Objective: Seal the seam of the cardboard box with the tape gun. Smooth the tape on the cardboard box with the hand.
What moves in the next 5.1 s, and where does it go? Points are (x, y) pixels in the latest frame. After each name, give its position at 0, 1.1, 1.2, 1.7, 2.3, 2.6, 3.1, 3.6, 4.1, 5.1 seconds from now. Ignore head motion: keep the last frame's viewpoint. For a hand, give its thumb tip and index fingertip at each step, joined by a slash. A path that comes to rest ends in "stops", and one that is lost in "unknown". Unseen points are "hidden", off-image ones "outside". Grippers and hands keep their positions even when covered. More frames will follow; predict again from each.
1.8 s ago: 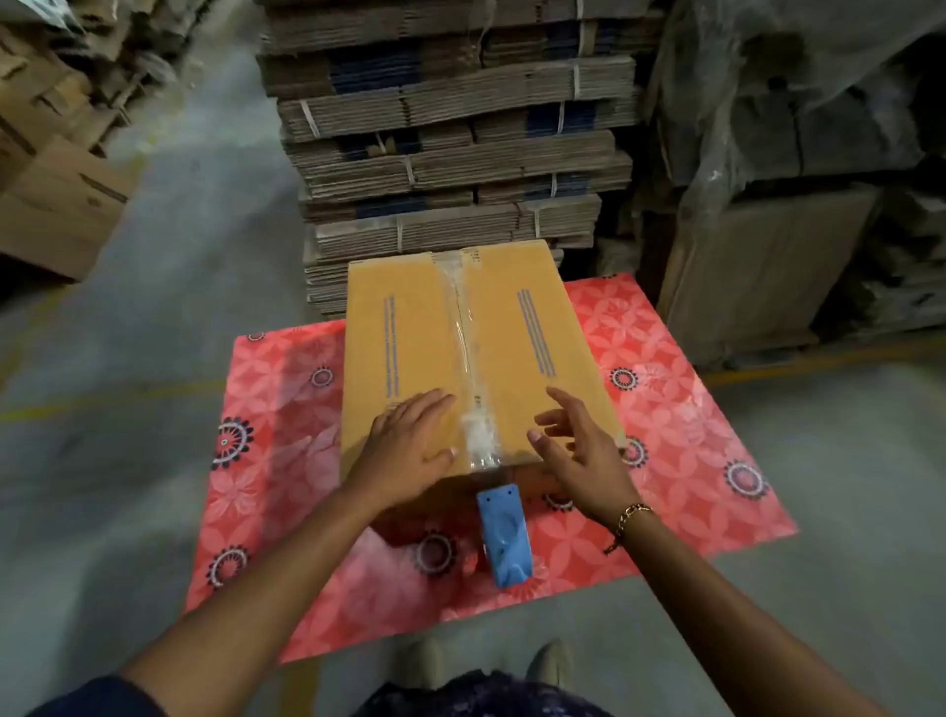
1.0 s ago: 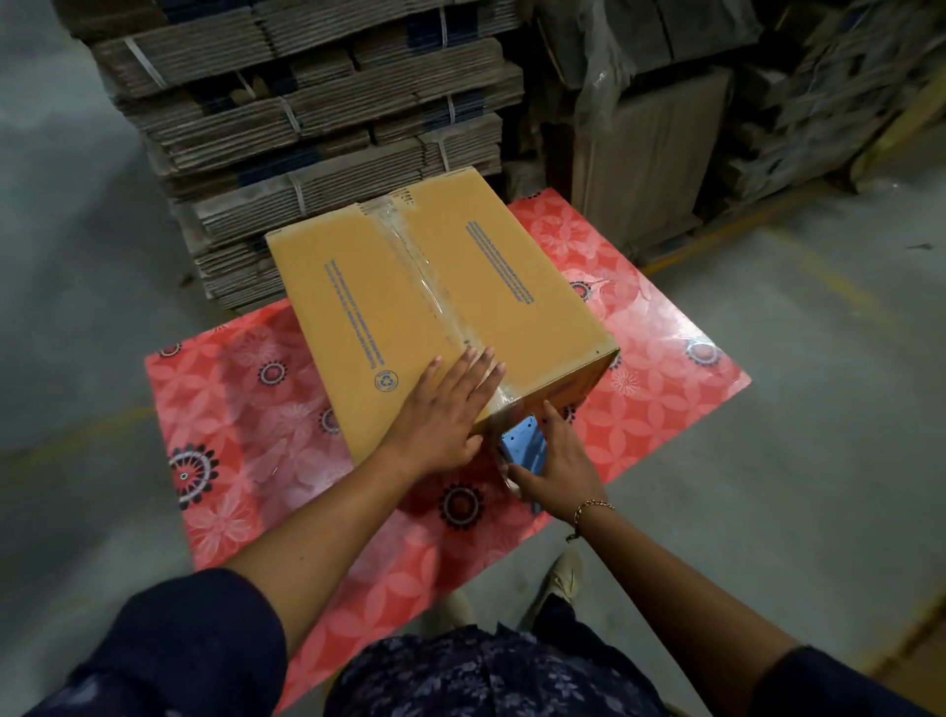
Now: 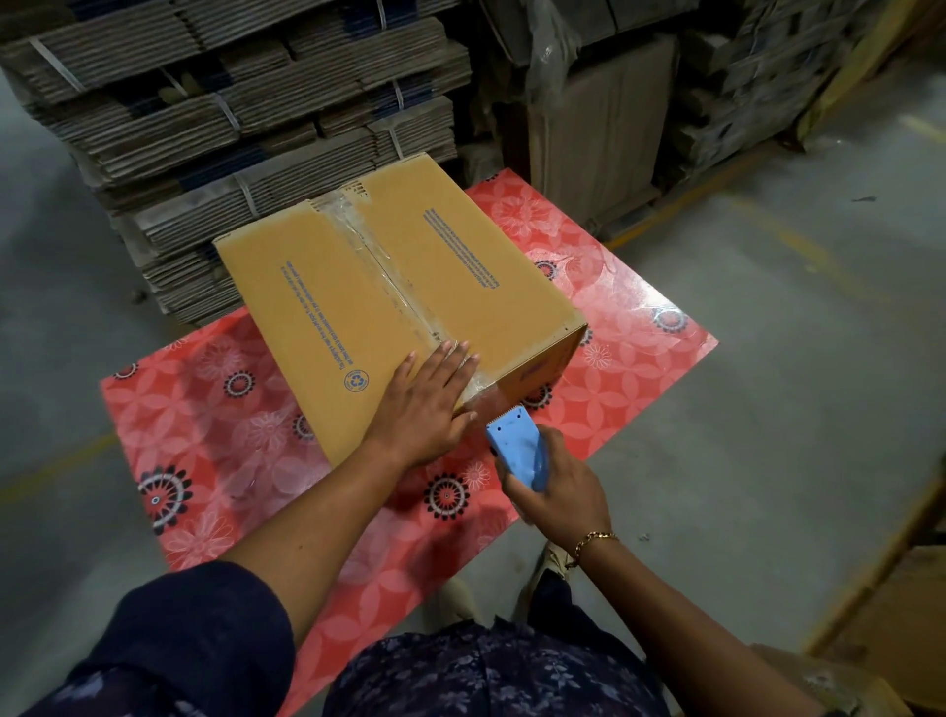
blue tape gun with tape roll: (519, 449) (535, 455) (538, 454) (538, 449) (540, 486) (514, 464) (534, 450) stops
left hand: (475, 408)/(471, 352) (480, 396)/(467, 356) (481, 397)/(466, 357) (481, 399)/(467, 363) (472, 403)/(467, 357) (476, 397)/(467, 355) (475, 399)/(465, 352) (474, 396)/(466, 351) (479, 396)/(466, 352) (466, 400)/(477, 401)
right hand: (507, 474)/(535, 434) (510, 454)/(536, 430) (503, 451)/(530, 427) (504, 447)/(527, 440) (539, 505)/(534, 462) (544, 477)/(509, 448) (513, 374)/(513, 396) (504, 369)/(507, 391) (502, 398)/(505, 414) (491, 396)/(500, 406)

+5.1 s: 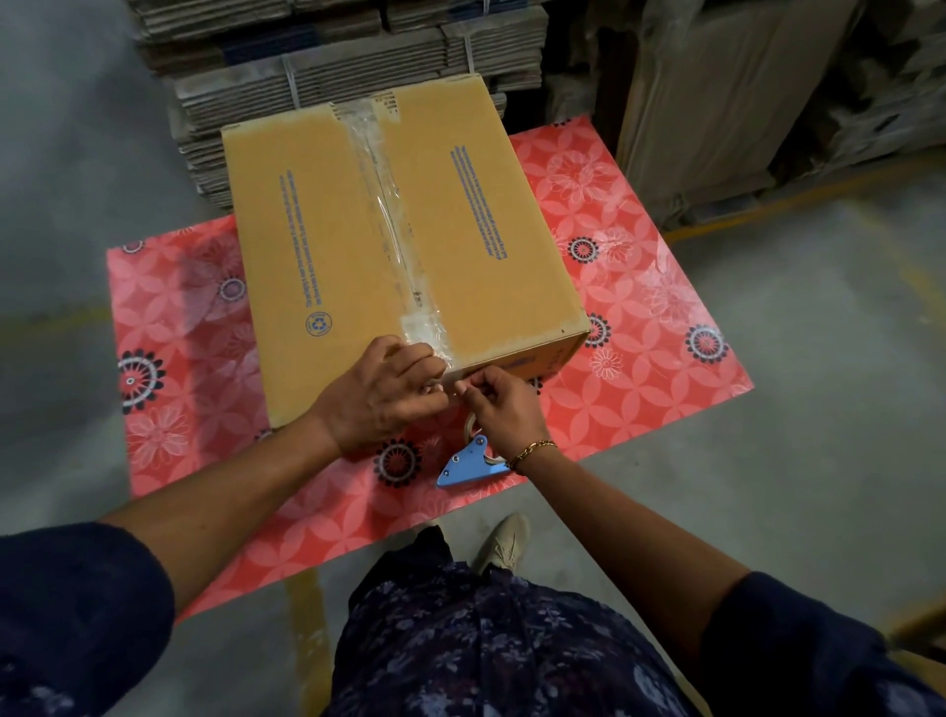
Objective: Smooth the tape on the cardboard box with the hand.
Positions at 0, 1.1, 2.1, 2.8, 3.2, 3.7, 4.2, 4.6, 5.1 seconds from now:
left hand: (425, 381)/(438, 385) (460, 364)/(425, 346) (456, 362)/(426, 303) (456, 374)/(427, 305) (447, 347)/(422, 306) (432, 371)/(422, 305) (460, 353)/(424, 306) (437, 367)/(419, 307) (446, 366)/(424, 296)
right hand: (459, 383)/(467, 395) (463, 360)/(470, 369) (458, 357)/(450, 295) (454, 358)/(445, 294) (456, 352)/(449, 299) (468, 356)/(450, 296) (462, 359)/(452, 301) (474, 350)/(448, 293) (469, 362)/(445, 294)

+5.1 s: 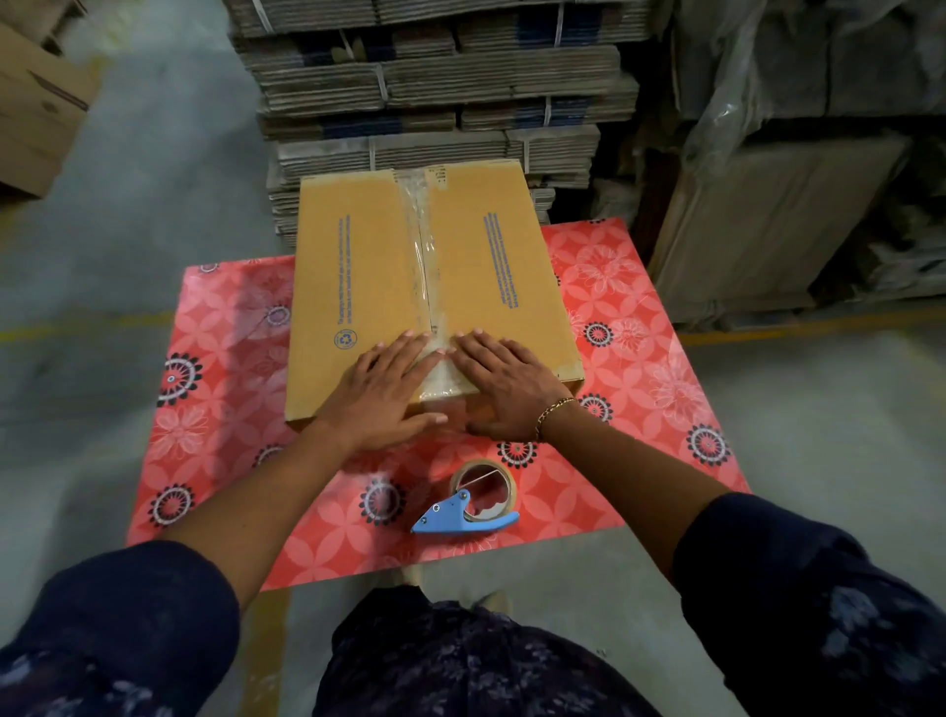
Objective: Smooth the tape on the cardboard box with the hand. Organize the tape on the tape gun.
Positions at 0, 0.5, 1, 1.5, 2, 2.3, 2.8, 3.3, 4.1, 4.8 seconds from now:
brown cardboard box: (427, 288) (427, 295) (341, 290) (285, 300) stops
blue tape gun with tape roll: (471, 504) (471, 504) (471, 504) (471, 504) (471, 504) (467, 504) (464, 439) (378, 331) (469, 330) (403, 299)
left hand: (442, 413)/(436, 348) (332, 365)/(306, 367) (228, 370)/(217, 366) (171, 382)/(152, 375) (346, 369)/(340, 349) (354, 365)/(343, 345) (382, 389)/(382, 357) (357, 287)/(411, 328) (398, 297)/(446, 327) (390, 276)/(437, 297)
right hand: (462, 412)/(455, 349) (531, 343)/(551, 343) (447, 349)/(478, 339) (378, 347)/(417, 337) (505, 456)/(532, 450) (488, 502)/(521, 515) (488, 428)/(504, 445) (399, 276)/(430, 260) (472, 386)/(459, 358) (464, 351)/(461, 389)

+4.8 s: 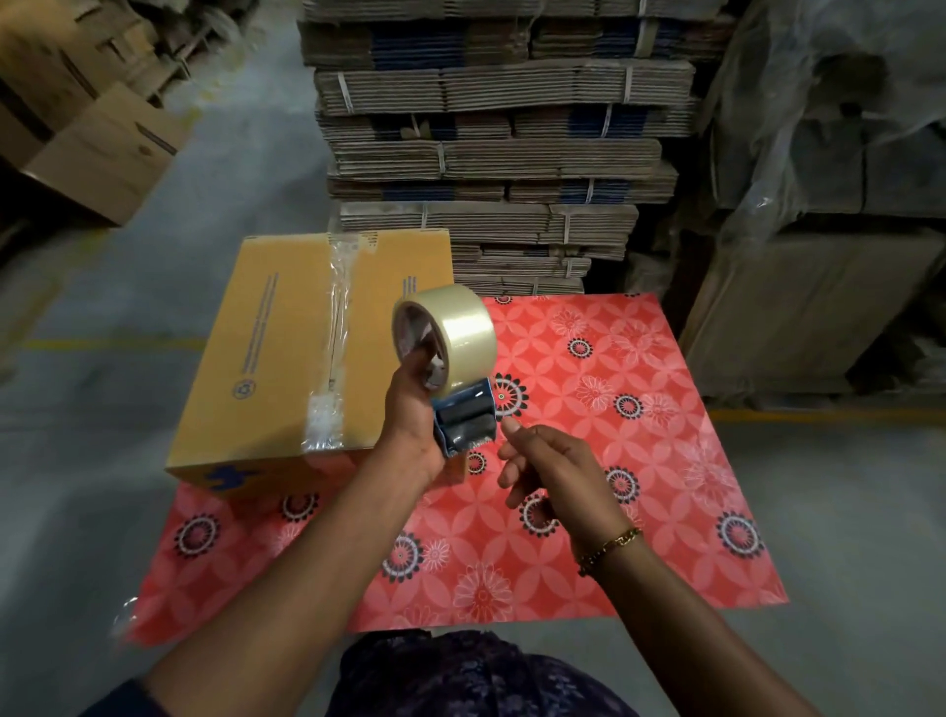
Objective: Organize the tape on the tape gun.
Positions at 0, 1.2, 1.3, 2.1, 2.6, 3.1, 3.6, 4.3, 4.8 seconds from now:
blue tape gun with tape roll: (451, 367) (414, 362) (413, 364) (411, 372) stops
left hand: (441, 345)/(482, 367) (394, 354)/(404, 350) (393, 365)/(398, 362) (384, 433)/(382, 414) (404, 454)/(407, 449) (408, 456)/(403, 454) (407, 456)/(404, 456) (402, 466)/(394, 440) (416, 459)/(406, 460)
right hand: (505, 424)/(498, 458) (452, 457)/(452, 479) (446, 463)/(441, 483) (429, 461)/(424, 480) (430, 449)/(420, 477) (455, 467)/(462, 433) (451, 452)/(446, 446) stops

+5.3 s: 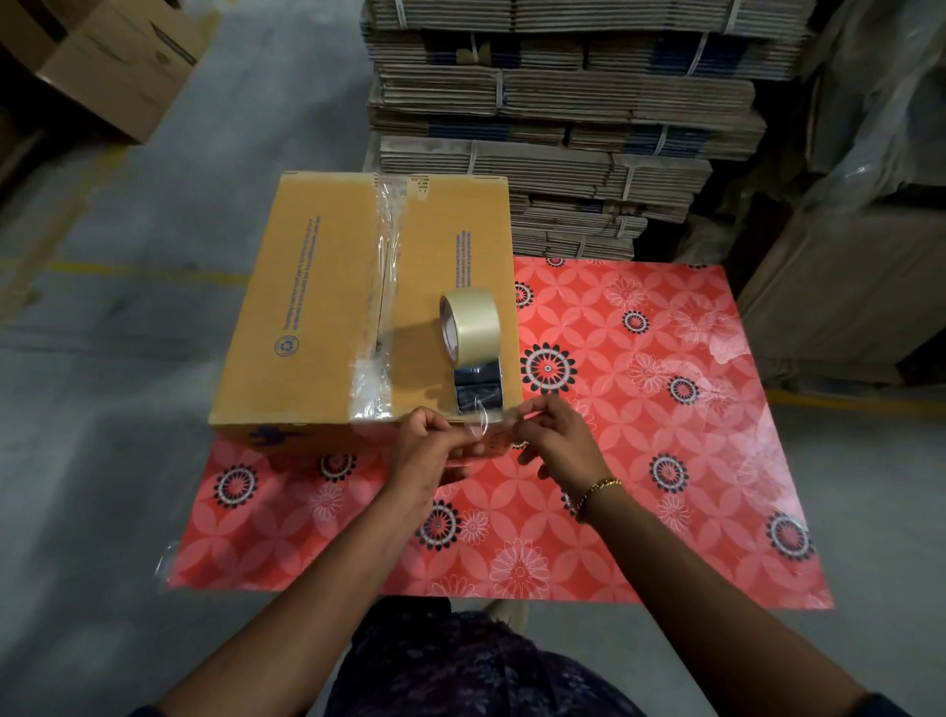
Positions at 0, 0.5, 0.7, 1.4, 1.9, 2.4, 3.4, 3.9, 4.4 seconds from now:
blue tape gun with tape roll: (473, 346) (473, 346) (473, 346) (473, 346) (475, 354) (474, 348) (689, 380) stops
left hand: (480, 433)/(451, 425) (468, 415)/(473, 428) (470, 401)/(492, 453) (480, 413)/(484, 444) (478, 429)/(476, 456) (442, 388)/(435, 403) (520, 362)/(499, 330) stops
right hand: (510, 425)/(516, 421) (487, 416)/(494, 443) (485, 417)/(490, 443) (492, 419)/(487, 452) (494, 426)/(495, 456) (464, 377)/(509, 342) (689, 382)/(679, 388) (693, 384)/(684, 402) (705, 395)/(700, 414)

